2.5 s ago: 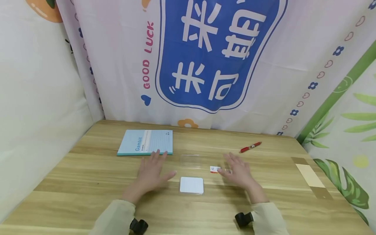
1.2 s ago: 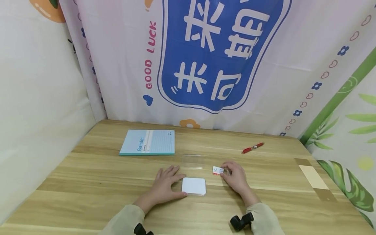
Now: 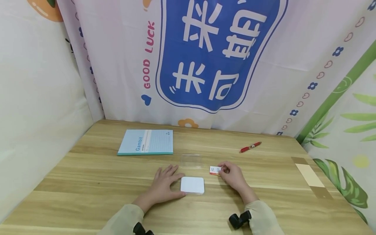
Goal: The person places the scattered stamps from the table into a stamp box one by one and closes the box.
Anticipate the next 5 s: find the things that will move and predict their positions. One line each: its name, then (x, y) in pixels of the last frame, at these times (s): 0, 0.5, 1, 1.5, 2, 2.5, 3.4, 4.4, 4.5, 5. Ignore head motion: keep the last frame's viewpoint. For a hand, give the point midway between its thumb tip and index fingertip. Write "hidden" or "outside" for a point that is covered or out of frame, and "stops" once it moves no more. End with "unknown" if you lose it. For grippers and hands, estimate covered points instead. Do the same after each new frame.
white stamp with red-orange stripe: (216, 170) (209, 167) (194, 177) (189, 183) stops
right hand: (213, 169) (207, 167) (193, 175) (188, 181) (186, 183) (187, 180) (223, 167) (225, 173) stops

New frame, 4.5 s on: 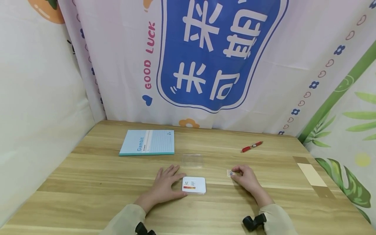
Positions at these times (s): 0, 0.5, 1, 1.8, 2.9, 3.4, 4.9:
small beige stamp: (231, 174) (231, 173) (230, 173) (213, 174) (201, 184) stops
right hand: (226, 173) (227, 172) (226, 172) (209, 171) (196, 182) (196, 180) (196, 160)

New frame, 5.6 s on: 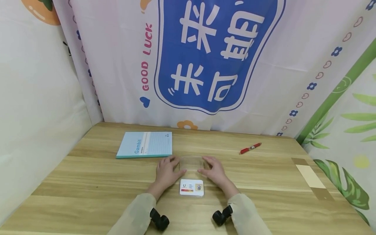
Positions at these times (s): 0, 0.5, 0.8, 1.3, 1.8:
clear plastic box lid: (192, 163) (191, 173) (192, 184) stops
left hand: (178, 163) (176, 172) (176, 181) (177, 186) (177, 187)
right hand: (195, 162) (196, 173) (196, 182) (197, 187) (197, 187)

